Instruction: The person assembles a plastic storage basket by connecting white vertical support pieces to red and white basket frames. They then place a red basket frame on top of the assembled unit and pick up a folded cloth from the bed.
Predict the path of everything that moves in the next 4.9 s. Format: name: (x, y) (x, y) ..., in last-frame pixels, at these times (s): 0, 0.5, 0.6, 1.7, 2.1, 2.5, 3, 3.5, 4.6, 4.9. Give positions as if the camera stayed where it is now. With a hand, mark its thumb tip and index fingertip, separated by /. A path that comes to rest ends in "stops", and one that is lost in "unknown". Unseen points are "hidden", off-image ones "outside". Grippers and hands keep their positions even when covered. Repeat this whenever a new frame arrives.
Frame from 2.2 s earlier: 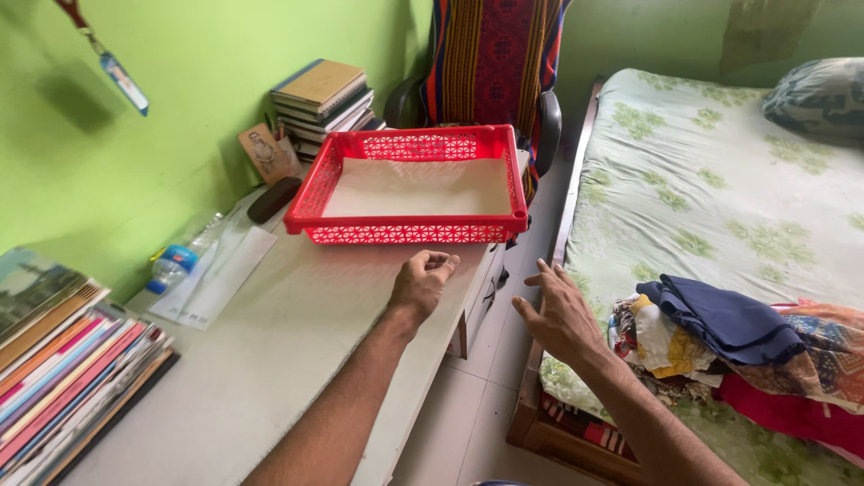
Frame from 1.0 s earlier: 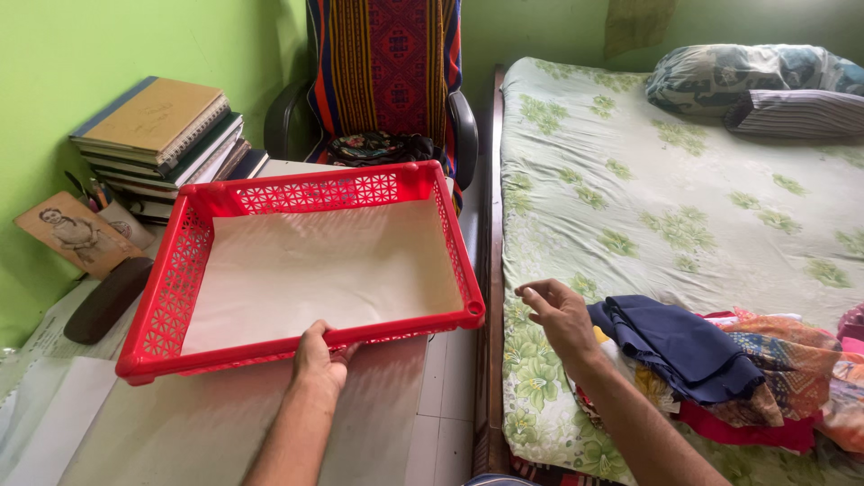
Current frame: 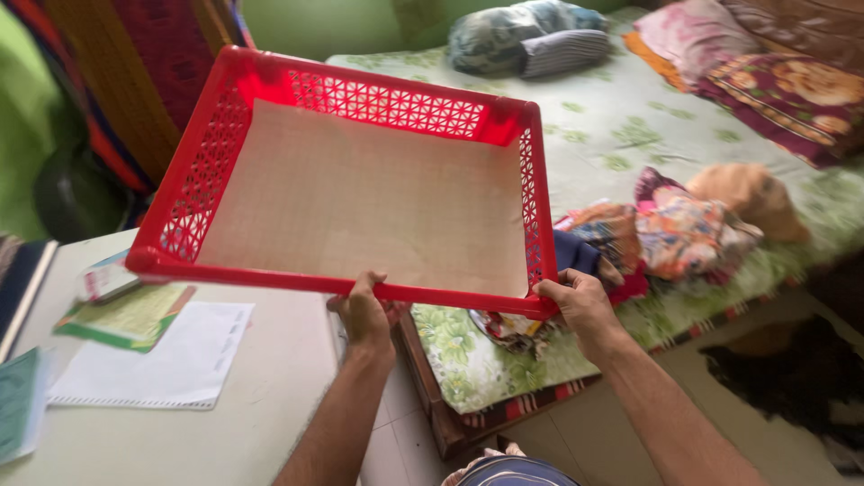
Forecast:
red plastic basket tray with paper liner: (365, 189) (565, 228) (607, 244) outside outside outside outside hidden hidden hidden
left hand: (379, 271)/(365, 280) (452, 249)/(444, 257) (447, 255)/(459, 267) outside outside outside outside outside unknown
right hand: (535, 282)/(540, 284) (688, 366)/(686, 360) (720, 380)/(717, 374) outside outside outside unknown

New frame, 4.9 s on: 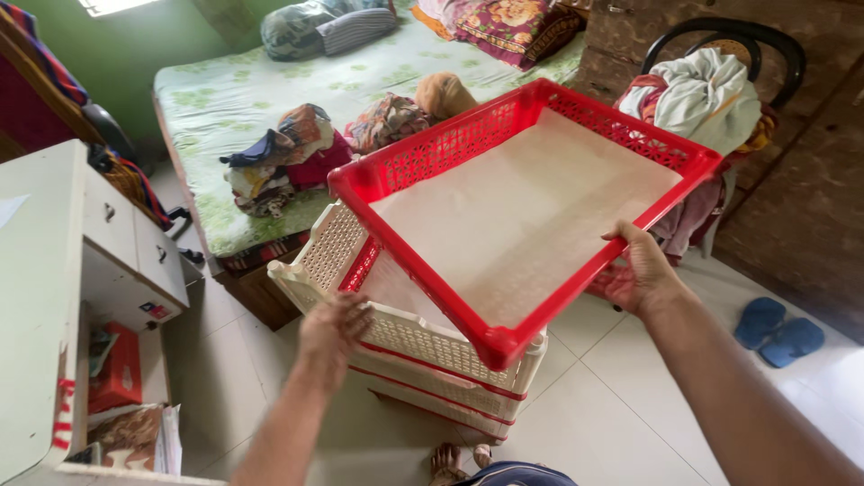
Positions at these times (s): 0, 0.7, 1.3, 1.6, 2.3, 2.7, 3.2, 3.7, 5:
red plastic basket tray with paper liner: (520, 209) (482, 278) (458, 190) (452, 201) (447, 204) (437, 221) (418, 232) (427, 222) (428, 244)
left hand: (338, 293)/(351, 294) (346, 267)/(349, 269) (411, 239)/(403, 244) (461, 251)/(455, 263) (420, 271)/(415, 275) (377, 277)/(375, 281) (364, 267)/(360, 270) (382, 272)/(377, 272) (331, 275)/(297, 288)
right hand: (607, 231)/(593, 239) (596, 243)/(586, 251) (704, 233)/(635, 262) (563, 246)/(557, 264) (561, 271)/(579, 256) (553, 280)/(566, 260) (540, 285)/(550, 273) (550, 278)/(561, 263) (540, 309)/(575, 268)

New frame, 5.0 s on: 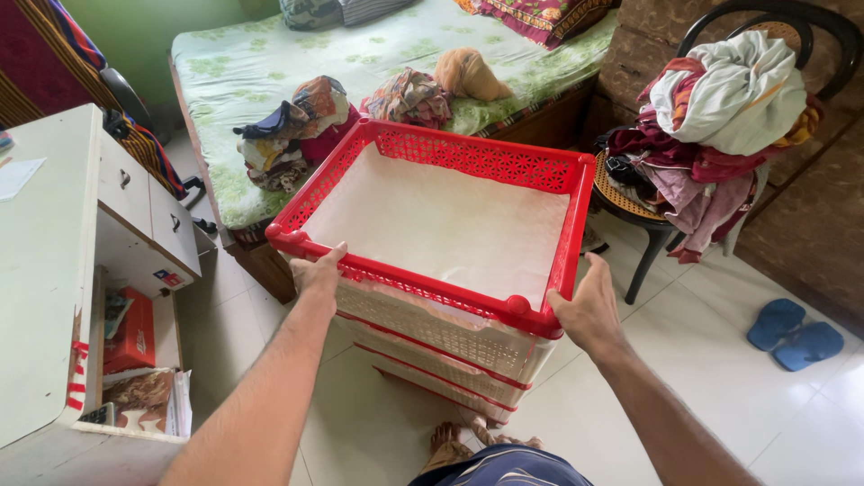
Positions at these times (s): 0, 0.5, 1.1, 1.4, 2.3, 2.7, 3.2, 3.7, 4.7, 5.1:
red plastic basket tray with paper liner: (443, 220) (427, 208) (412, 212) (408, 210) (410, 207) (418, 210) (428, 202) (435, 208) (448, 206) (459, 202)
white and red tiered plastic storage rack: (432, 344) (354, 332) (245, 287) (233, 279) (291, 283) (295, 287) (375, 302) (389, 283) (437, 274) (471, 278)
left hand: (344, 245)/(310, 255) (308, 251)/(291, 252) (319, 254)/(260, 216) (306, 251)/(276, 222) (282, 220)/(277, 226) (288, 221)/(279, 219) (360, 221)/(331, 197) (523, 325)/(522, 311) (541, 348)/(531, 313) (551, 348)/(537, 315)
right hand: (551, 292)/(591, 253) (443, 287)/(456, 260) (394, 278)/(398, 261) (391, 284)/(397, 263) (533, 304)/(555, 309) (529, 306)/(551, 308) (537, 344)/(553, 313) (532, 347)/(548, 314) (542, 344)/(549, 311) (550, 349)/(551, 317)

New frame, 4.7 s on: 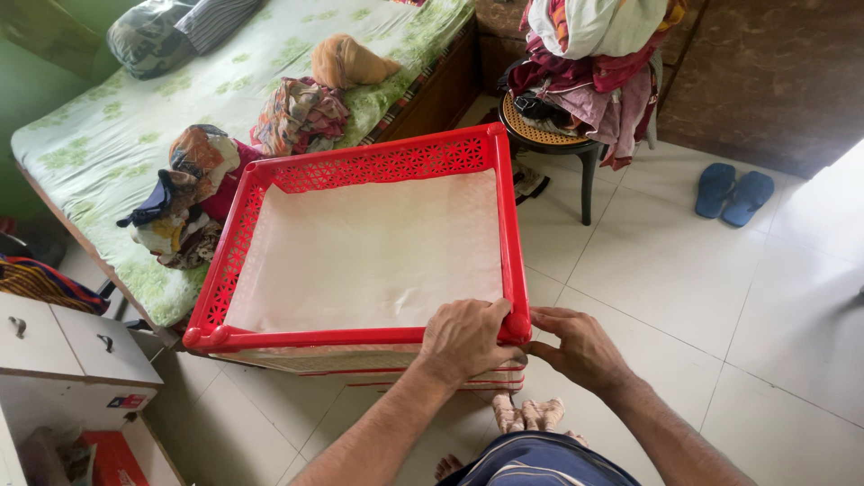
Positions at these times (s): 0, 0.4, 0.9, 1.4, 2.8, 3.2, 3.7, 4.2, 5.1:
red plastic basket tray with paper liner: (371, 250) (380, 240) (387, 245) (388, 262) (423, 295) (399, 282) (372, 269) stops
white and red tiered plastic storage rack: (378, 364) (388, 362) (403, 363) (418, 389) (533, 407) (464, 415) (390, 406) (389, 396) (389, 396)
left hand: (520, 357)/(497, 324) (530, 350)/(504, 324) (537, 358)/(497, 331) (525, 351)/(501, 317) (527, 411)/(494, 359) (478, 365)/(490, 330) (487, 361)/(490, 331) (490, 367)/(494, 345) (512, 380)/(487, 345)
right hand: (521, 348)/(514, 311) (530, 348)/(518, 313) (525, 353)/(519, 316) (561, 358)/(556, 336) (658, 408)/(642, 388) (557, 398)/(546, 343) (510, 365)/(515, 332) (513, 366)/(514, 328) (502, 323)/(502, 321)

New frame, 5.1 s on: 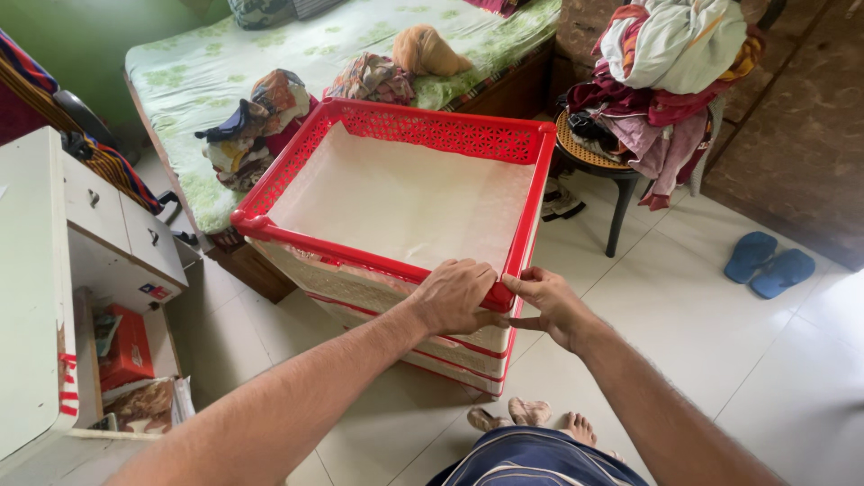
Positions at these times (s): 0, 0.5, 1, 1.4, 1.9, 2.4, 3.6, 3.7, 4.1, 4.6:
red plastic basket tray with paper liner: (405, 200) (403, 202) (386, 196) (397, 207) (400, 197) (355, 201) (336, 195) (335, 195) (342, 199) (343, 203)
white and red tiered plastic storage rack: (391, 311) (390, 317) (360, 329) (369, 332) (347, 314) (305, 298) (300, 298) (298, 298) (306, 303) (306, 305)
left hand: (501, 324)/(486, 290) (499, 326)/(490, 293) (454, 311)/(435, 266) (289, 263)/(282, 266) (261, 231)/(262, 236) (248, 229)/(253, 232) (260, 259)/(262, 235) (261, 262)/(264, 234) (249, 233)/(269, 235) (247, 235)/(263, 241)
right hand: (505, 274)/(506, 279) (501, 284)/(511, 279) (437, 270)/(447, 263) (346, 272)/(353, 260) (273, 265)/(252, 221) (276, 259)/(256, 229) (268, 259)/(254, 231) (264, 259)/(252, 232) (274, 262)/(265, 238) (272, 266)/(278, 246)

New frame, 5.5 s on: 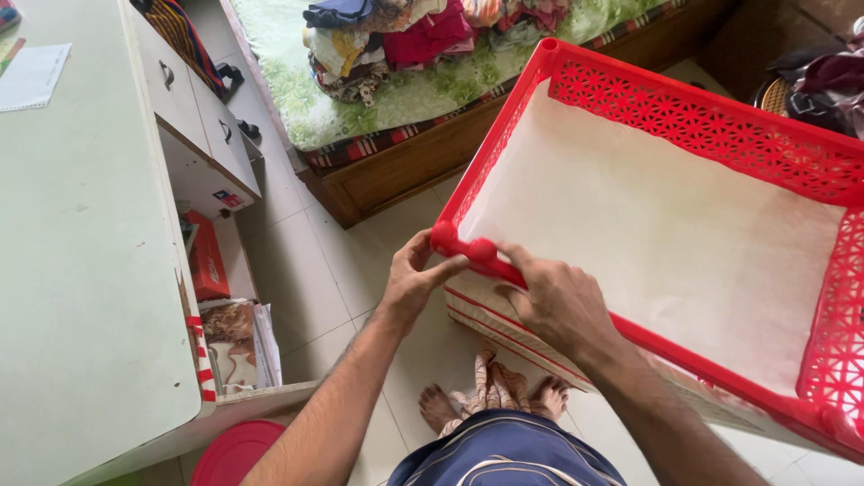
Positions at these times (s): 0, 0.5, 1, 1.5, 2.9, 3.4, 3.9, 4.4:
red plastic basket tray with paper liner: (655, 229) (664, 241) (658, 234) (646, 243) (658, 264) (630, 258) (627, 257) (630, 265)
white and red tiered plastic storage rack: (540, 337) (540, 354) (526, 344) (513, 353) (475, 263) (474, 243) (478, 239) (475, 249)
left hand: (466, 261)/(455, 234) (472, 270)/(466, 245) (489, 305)/(487, 272) (489, 292)/(483, 276) (514, 154)/(510, 119) (520, 166)/(530, 134) (535, 144)/(544, 156) (539, 136)/(547, 141)
right hand: (503, 292)/(502, 250) (483, 287)/(473, 254) (503, 314)/(514, 290) (496, 309)/(505, 294) (505, 137)/(539, 91) (513, 158)/(536, 125) (506, 157)/(535, 126) (515, 146)/(540, 120)

